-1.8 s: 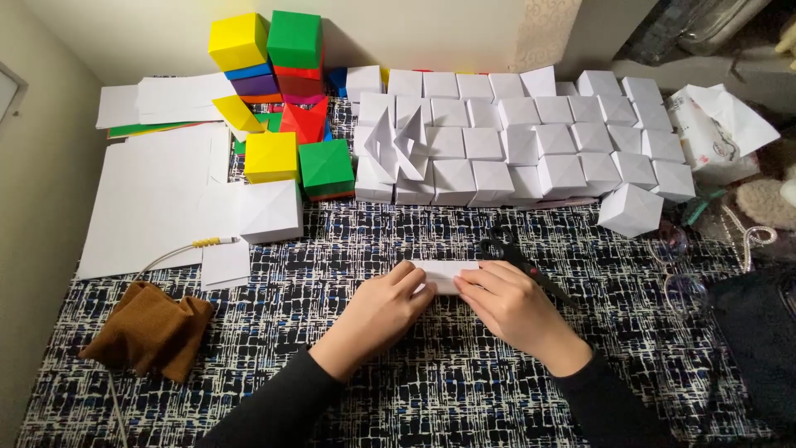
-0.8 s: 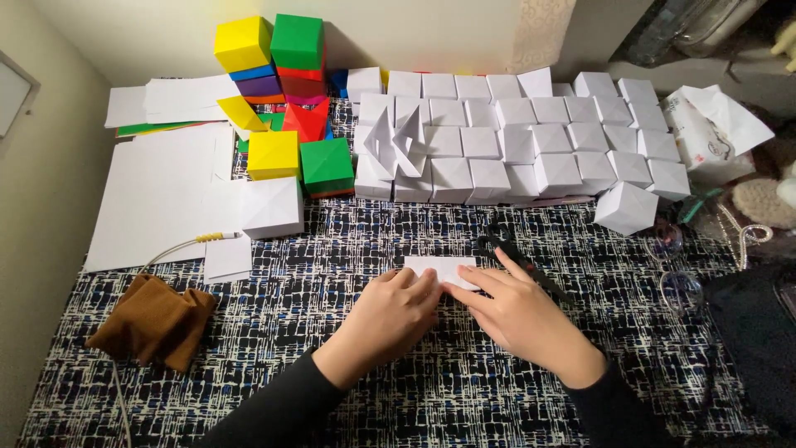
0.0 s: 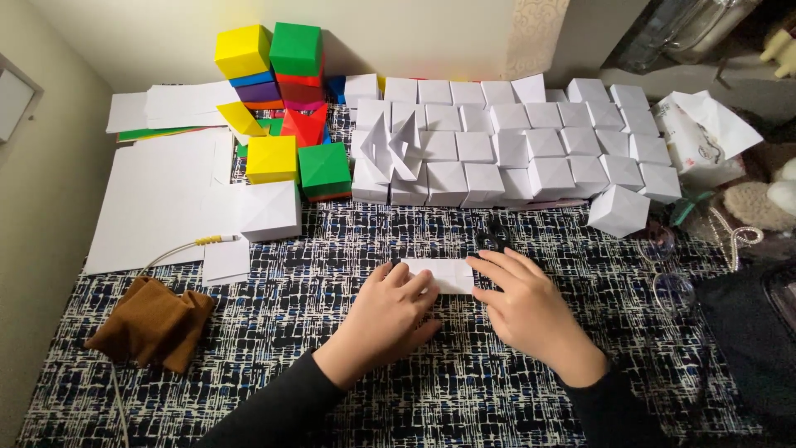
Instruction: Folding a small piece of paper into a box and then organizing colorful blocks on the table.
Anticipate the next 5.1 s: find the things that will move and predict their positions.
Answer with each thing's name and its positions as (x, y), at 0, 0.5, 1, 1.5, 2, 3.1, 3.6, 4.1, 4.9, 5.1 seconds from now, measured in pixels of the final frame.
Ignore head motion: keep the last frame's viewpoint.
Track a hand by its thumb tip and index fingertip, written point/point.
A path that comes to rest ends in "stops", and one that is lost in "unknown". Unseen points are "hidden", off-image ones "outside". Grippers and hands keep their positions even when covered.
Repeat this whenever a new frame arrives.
white origami paper: (437, 276) (434, 276) (434, 276) (434, 275) (431, 249) (469, 307) (454, 291) (438, 274) (439, 263) (440, 263)
left hand: (442, 325)/(433, 289) (416, 317)/(411, 298) (404, 306)/(398, 305) (416, 293)/(413, 264) (429, 284)/(418, 271) (465, 285)/(454, 281) (438, 255)/(432, 258) (414, 234)/(410, 237) (457, 269)/(450, 263) (461, 274)/(451, 272)
right hand: (486, 300)/(470, 296) (475, 296)/(451, 299) (475, 296)/(450, 300) (474, 296)/(448, 297) (466, 282)/(465, 278) (463, 280)/(459, 290) (471, 286)/(465, 291) (495, 264)/(488, 263) (461, 307)/(470, 317) (459, 306)/(468, 320)

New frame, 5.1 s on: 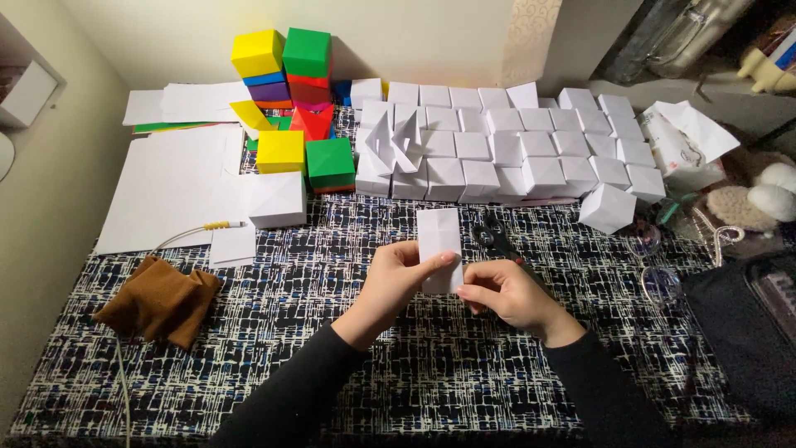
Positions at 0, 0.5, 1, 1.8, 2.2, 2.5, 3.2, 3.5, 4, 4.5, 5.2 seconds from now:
white origami paper: (439, 249) (444, 255) (448, 260) (452, 273) (456, 280) (458, 283) (458, 290) (463, 297) (458, 299) (458, 308) (454, 284)
left hand: (459, 257)/(450, 258) (461, 263)/(450, 260) (471, 270)/(460, 267) (474, 270)/(461, 274) (474, 277)/(461, 281) (477, 284)/(463, 283) (477, 292)/(466, 285) (482, 300)/(470, 292) (465, 274)/(455, 275) (458, 262)/(454, 266) (436, 243)/(434, 244)
right hand: (457, 290)/(466, 304) (458, 284)/(470, 301) (463, 280)/(472, 297) (467, 263)/(476, 289) (471, 259)/(481, 291) (477, 255)/(490, 288) (479, 251)/(483, 281) (484, 254)/(488, 281) (471, 263)/(472, 282) (457, 278)/(459, 288) (462, 270)/(455, 265)

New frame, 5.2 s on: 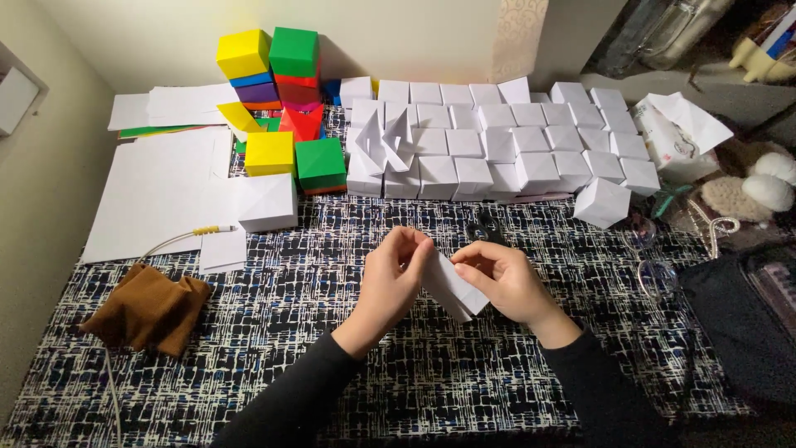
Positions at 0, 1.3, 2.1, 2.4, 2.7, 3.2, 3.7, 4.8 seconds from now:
white origami paper: (449, 284) (466, 263) (479, 273) (472, 285) (456, 251) (468, 287) (458, 286) (453, 263)
left hand: (430, 242)/(428, 243) (445, 259)/(440, 256) (439, 277)/(441, 283) (445, 271)/(442, 265) (456, 260)/(446, 258) (459, 272)/(445, 264) (449, 259)/(440, 258) (434, 243)/(433, 236)
right hand: (456, 269)/(450, 264) (481, 248)/(471, 248) (492, 248)/(483, 251) (484, 256)/(478, 258) (484, 251)/(477, 240) (457, 264)/(453, 266) (459, 270)/(455, 270) (474, 253)/(469, 250)

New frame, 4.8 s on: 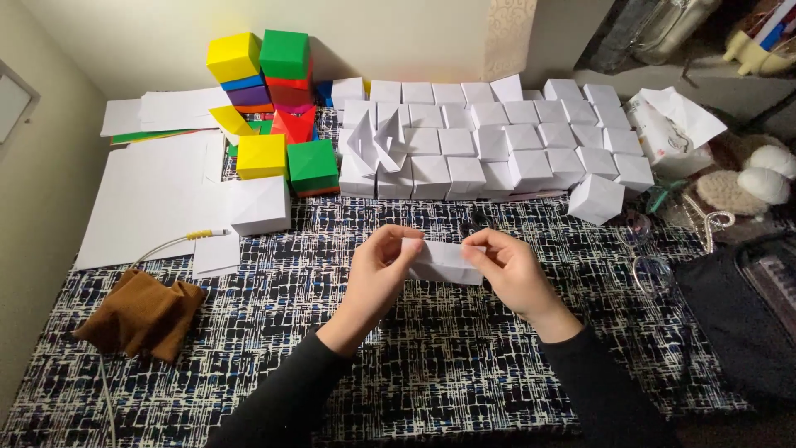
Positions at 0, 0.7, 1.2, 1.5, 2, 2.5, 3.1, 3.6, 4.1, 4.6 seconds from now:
white origami paper: (444, 261) (455, 272) (458, 244) (462, 253) (447, 289) (427, 250) (451, 252) (448, 239) (446, 247) (447, 258)
left hand: (424, 242)/(424, 235) (439, 268)/(432, 272) (439, 260)/(432, 254) (453, 294)/(451, 279) (443, 261)/(433, 257) (406, 230)/(397, 232) (430, 252)/(422, 239) (428, 255)/(435, 233) (424, 245)/(425, 227) (414, 239)/(426, 253)
right hand: (465, 251)/(460, 248) (476, 245)/(471, 247) (456, 248)/(457, 256) (477, 232)/(473, 252) (447, 268)/(457, 286) (457, 260)/(456, 269) (485, 229)/(482, 231) (473, 251)/(488, 212) (465, 257)/(480, 232) (461, 256)/(475, 235)

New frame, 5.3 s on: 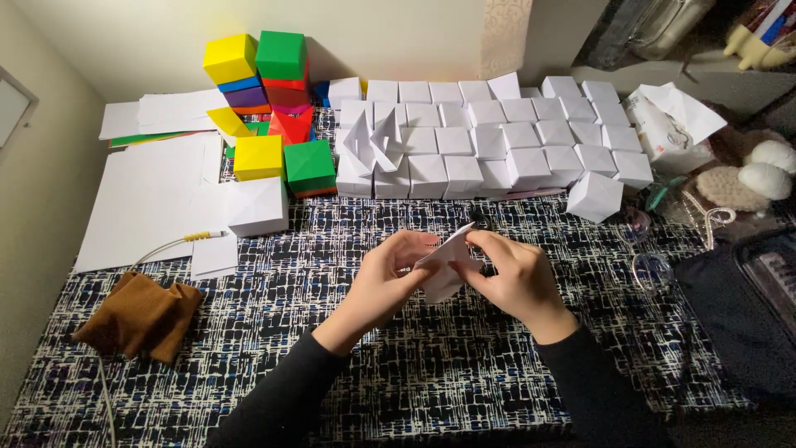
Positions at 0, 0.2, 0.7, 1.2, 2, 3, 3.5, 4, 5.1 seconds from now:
white origami paper: (446, 264) (444, 265) (443, 266) (443, 265) (441, 270) (453, 246) (446, 244) (453, 251) (452, 244)
left hand: (438, 266)/(436, 237) (425, 262)/(432, 234) (424, 267)/(434, 235) (438, 270)/(436, 237) (436, 268)/(433, 237) (421, 252)/(413, 226) (417, 247)/(376, 214) (419, 248)/(400, 238) (410, 251)/(404, 256)
right hand: (451, 262)/(465, 242) (460, 260)/(468, 241) (457, 263)/(461, 240) (453, 271)/(456, 243) (445, 274)/(458, 259) (513, 219)/(504, 219) (482, 232)/(473, 226) (482, 240)/(467, 238) (481, 235)/(471, 228)

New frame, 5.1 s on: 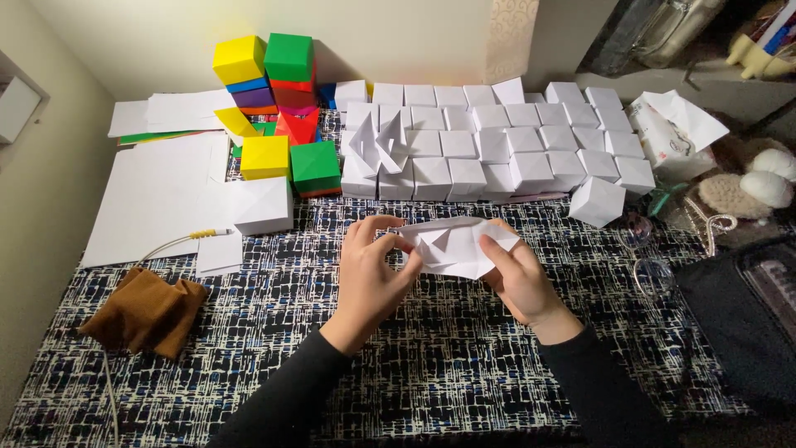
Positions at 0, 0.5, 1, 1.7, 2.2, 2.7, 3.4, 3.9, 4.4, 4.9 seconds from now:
white origami paper: (455, 246) (456, 239) (447, 237) (464, 226) (447, 278) (447, 267) (451, 272) (451, 273) (450, 270) (451, 279)
left hand: (413, 252)/(407, 257) (403, 246)/(399, 249) (403, 251)/(401, 250) (388, 233)/(386, 237) (420, 262)/(416, 226) (429, 273)/(424, 246) (436, 270)/(424, 251) (430, 277)/(426, 250) (426, 262)/(423, 246) (435, 270)/(434, 259)
right hand: (484, 237)/(474, 231) (495, 229)/(499, 241) (483, 236)/(490, 248) (530, 213)/(534, 217) (487, 237)/(494, 236) (468, 252)/(482, 233) (460, 256)/(475, 239) (457, 259)/(469, 239) (458, 260)/(471, 240) (455, 264)/(465, 245)

